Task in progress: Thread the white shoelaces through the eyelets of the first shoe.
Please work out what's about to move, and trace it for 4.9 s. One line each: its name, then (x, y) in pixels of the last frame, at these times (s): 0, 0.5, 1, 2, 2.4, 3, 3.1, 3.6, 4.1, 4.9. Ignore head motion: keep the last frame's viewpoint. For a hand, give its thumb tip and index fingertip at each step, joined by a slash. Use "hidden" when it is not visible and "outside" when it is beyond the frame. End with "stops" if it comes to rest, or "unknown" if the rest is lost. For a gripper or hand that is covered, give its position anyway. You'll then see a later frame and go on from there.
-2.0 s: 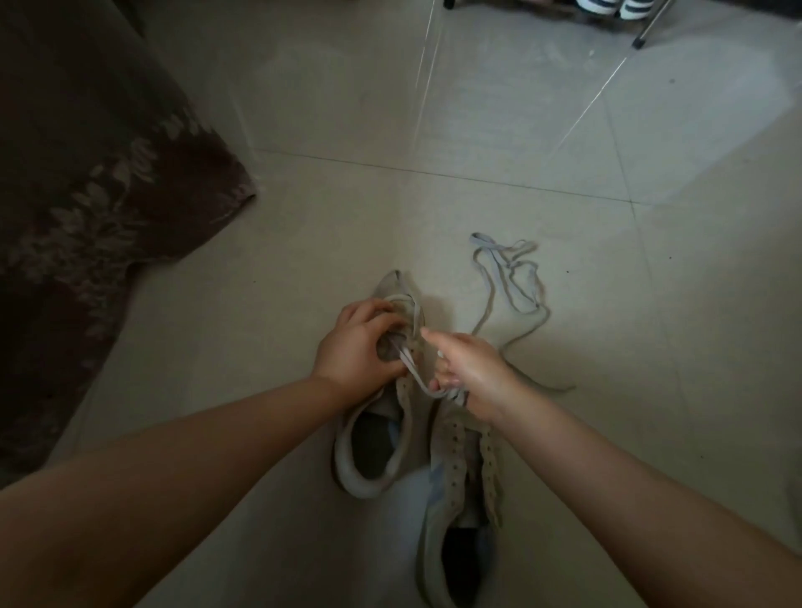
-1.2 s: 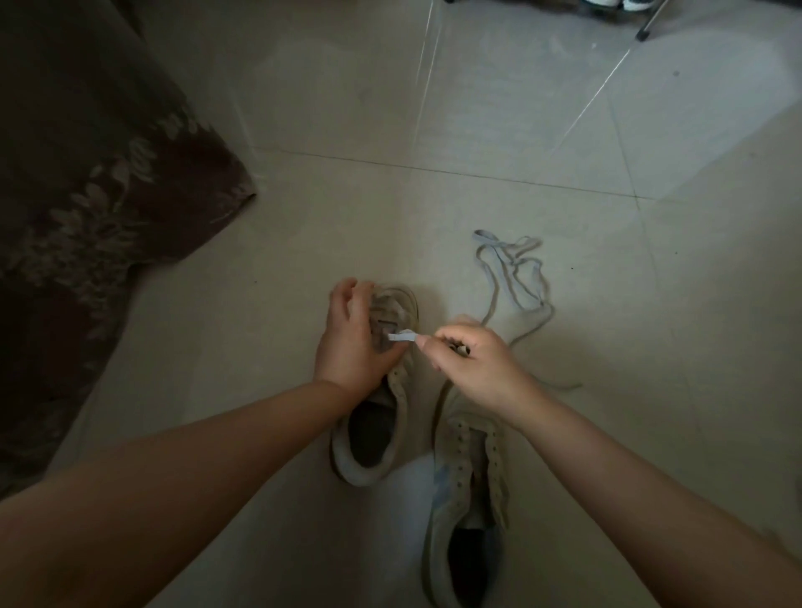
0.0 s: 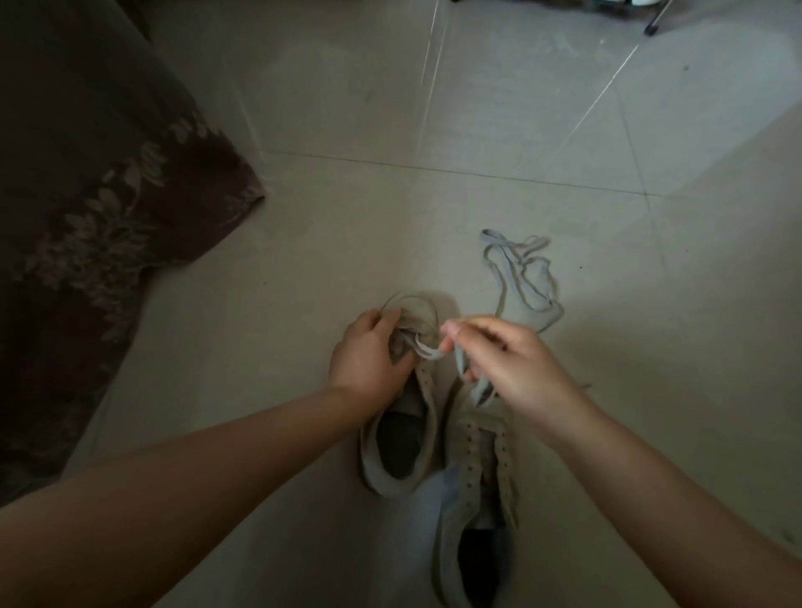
white shoelace: (454, 351) (480, 298) (506, 318) (462, 285) (424, 306) (386, 305) (386, 306) (377, 307) stops
left hand: (414, 345)/(399, 303) (404, 263)/(408, 278) (480, 340)/(483, 285) (431, 303)/(443, 331) (415, 268)/(435, 289) (383, 329)/(387, 325) (383, 334)/(384, 332) (384, 338)/(385, 338) (381, 335)/(382, 334) (382, 333)/(381, 333)
right hand: (446, 320)/(437, 350) (496, 301)/(500, 321) (505, 271)/(476, 280) (512, 286)/(501, 296) (418, 323)/(415, 326) (419, 323)/(414, 321) (420, 341)/(417, 342) (406, 355)/(412, 347) (404, 351)/(411, 345) (399, 350)/(398, 340)

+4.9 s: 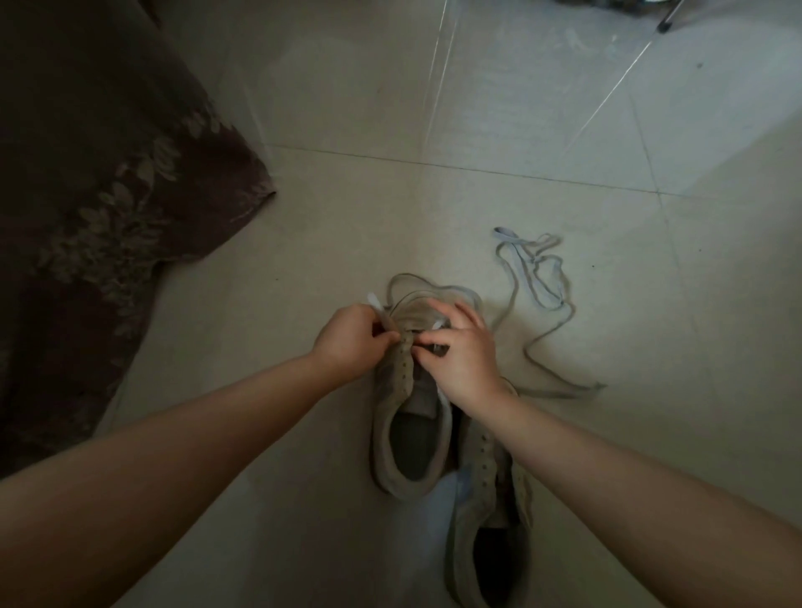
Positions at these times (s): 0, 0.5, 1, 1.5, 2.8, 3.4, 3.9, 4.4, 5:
white shoelace: (390, 307) (391, 307) (452, 350) (466, 333) (450, 366) (477, 356) (462, 331) (412, 312) (423, 314)
left hand: (395, 330)/(394, 330) (413, 339)/(401, 341) (415, 336)/(400, 337) (402, 332)/(412, 297) (421, 352)/(414, 314) (427, 356)/(411, 322) (429, 346)/(426, 333) (392, 205)/(399, 199) (428, 309)/(417, 299)
right hand: (412, 348)/(411, 338) (414, 347)/(412, 347) (484, 322)/(491, 334) (478, 325)/(472, 345) (441, 367)/(451, 377) (461, 329)/(466, 342) (444, 289)/(440, 304) (484, 292)/(482, 292) (465, 364)/(463, 361)

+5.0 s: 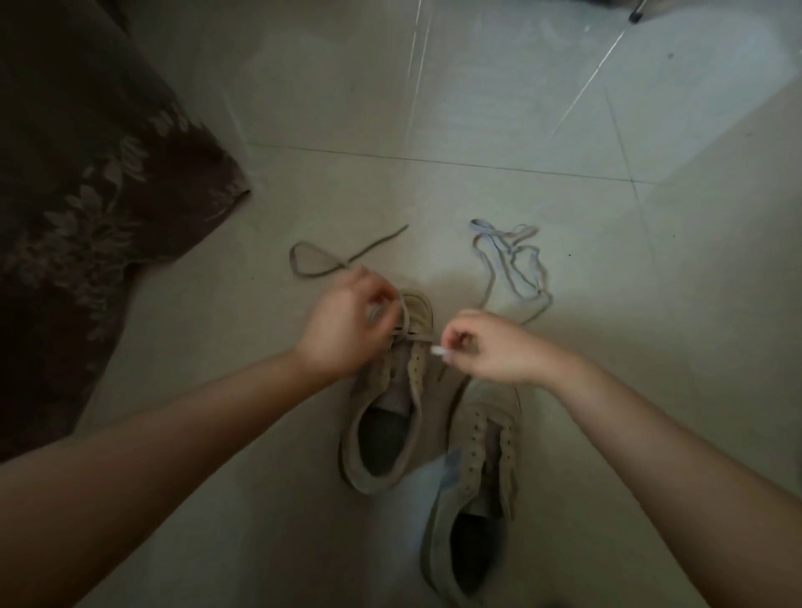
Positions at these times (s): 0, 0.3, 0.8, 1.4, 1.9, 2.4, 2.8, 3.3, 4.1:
white shoelace: (399, 307) (438, 301) (432, 297) (427, 318) (406, 315) stops
left hand: (401, 301)/(391, 292) (457, 341)/(437, 332) (403, 312)/(403, 331) (430, 316)/(427, 332) (404, 346)/(408, 340) (407, 343)/(411, 333) (411, 345)/(414, 329) (414, 343)/(414, 343) (361, 324)/(357, 332)
right hand: (441, 355)/(440, 353) (459, 256)/(453, 273) (551, 241)/(549, 241) (430, 335)/(422, 301) (428, 353)/(422, 350) (427, 336)/(429, 337) (426, 339)/(424, 339) (413, 344)/(437, 333) (425, 347)/(444, 344)

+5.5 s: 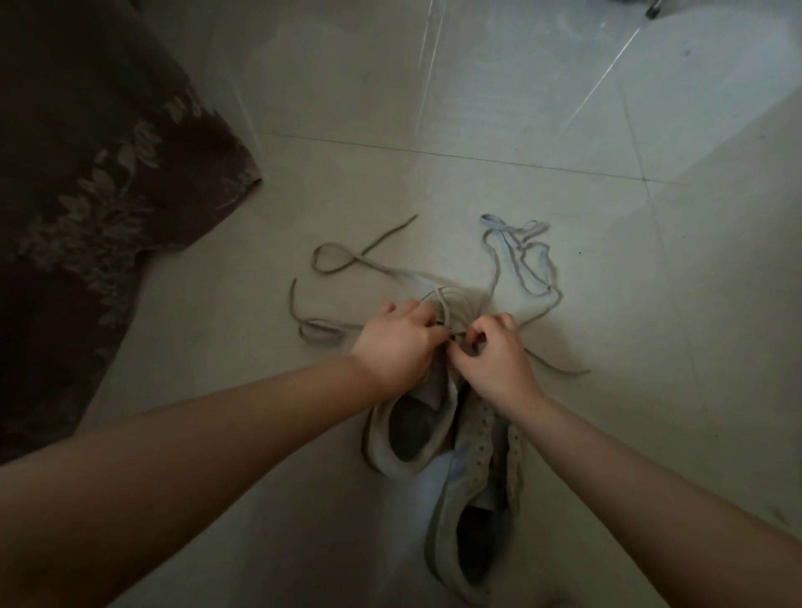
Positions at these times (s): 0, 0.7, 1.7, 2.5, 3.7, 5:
white shoelace: (407, 282) (405, 328) (438, 291) (406, 283) (405, 286) (414, 328)
left hand: (432, 355)/(430, 350) (369, 331)/(360, 331) (419, 307)/(434, 324) (374, 272)/(384, 278) (414, 330)/(408, 320) (401, 332)/(397, 319)
right hand: (447, 346)/(467, 344) (444, 346)/(463, 338) (511, 217)/(494, 217) (432, 350)/(447, 344) (423, 340)/(426, 348) (444, 364)/(462, 366)

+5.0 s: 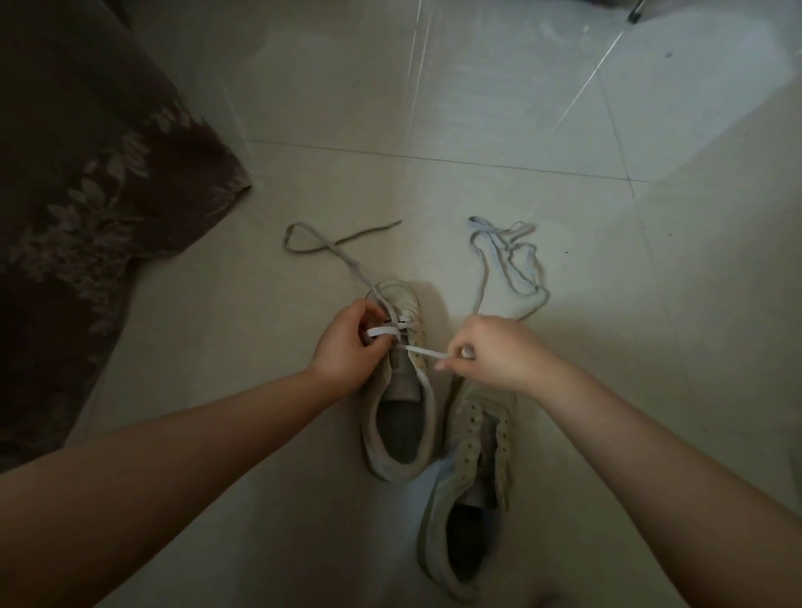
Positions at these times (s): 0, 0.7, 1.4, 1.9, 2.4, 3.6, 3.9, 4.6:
white shoelace: (401, 328) (427, 333) (384, 292) (337, 301) (379, 277) (445, 314) (452, 315) (436, 320)
left hand: (389, 333)/(385, 321) (392, 332)/(392, 321) (392, 309)/(390, 317) (270, 302)/(282, 296) (373, 268)/(385, 292) (431, 314)/(420, 317) (453, 321)/(446, 328) (441, 322)/(430, 331)
right hand: (431, 363)/(449, 365) (484, 246)/(497, 270) (370, 271)/(370, 266) (382, 298)/(396, 254) (374, 291)/(372, 294) (474, 316)/(481, 318) (436, 334)/(439, 306) (433, 329)/(425, 310)

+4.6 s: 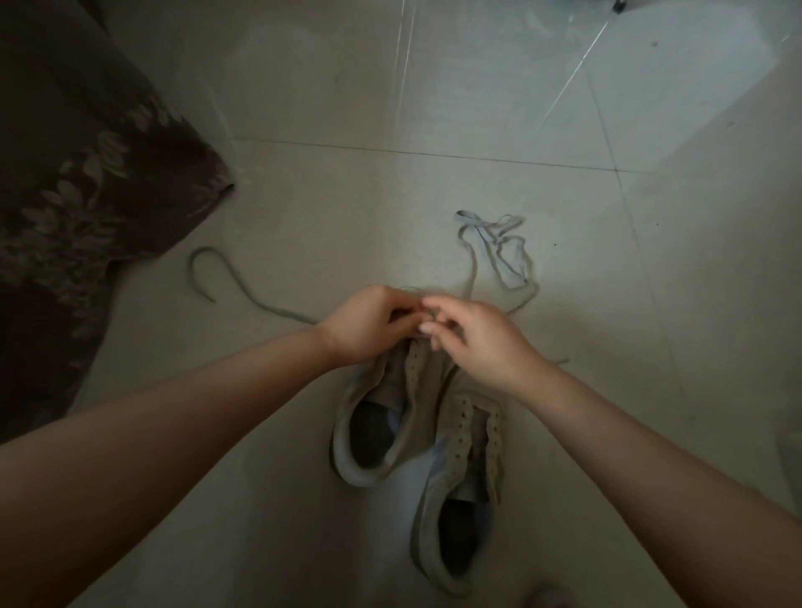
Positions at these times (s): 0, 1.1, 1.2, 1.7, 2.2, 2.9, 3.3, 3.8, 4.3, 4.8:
white shoelace: (424, 316) (415, 336) (416, 336) (413, 340) (410, 340) (391, 347) (371, 343) (398, 340) (397, 347) (394, 349)
left hand: (429, 317)/(418, 327) (401, 351)/(409, 346) (405, 353)/(410, 346) (412, 356)/(417, 350) (395, 346)/(397, 354) (386, 351)/(368, 353) (358, 344)/(344, 336) (387, 339)/(383, 340) (396, 352)/(381, 325) (380, 359)/(379, 340)
right hand: (421, 325)/(413, 306) (430, 354)/(423, 351) (429, 355)/(422, 354) (435, 364)/(429, 363) (415, 355)/(432, 346) (419, 358)/(431, 339) (415, 362)/(424, 353) (421, 357)/(439, 350) (402, 367)/(430, 346) (413, 368)/(433, 352)

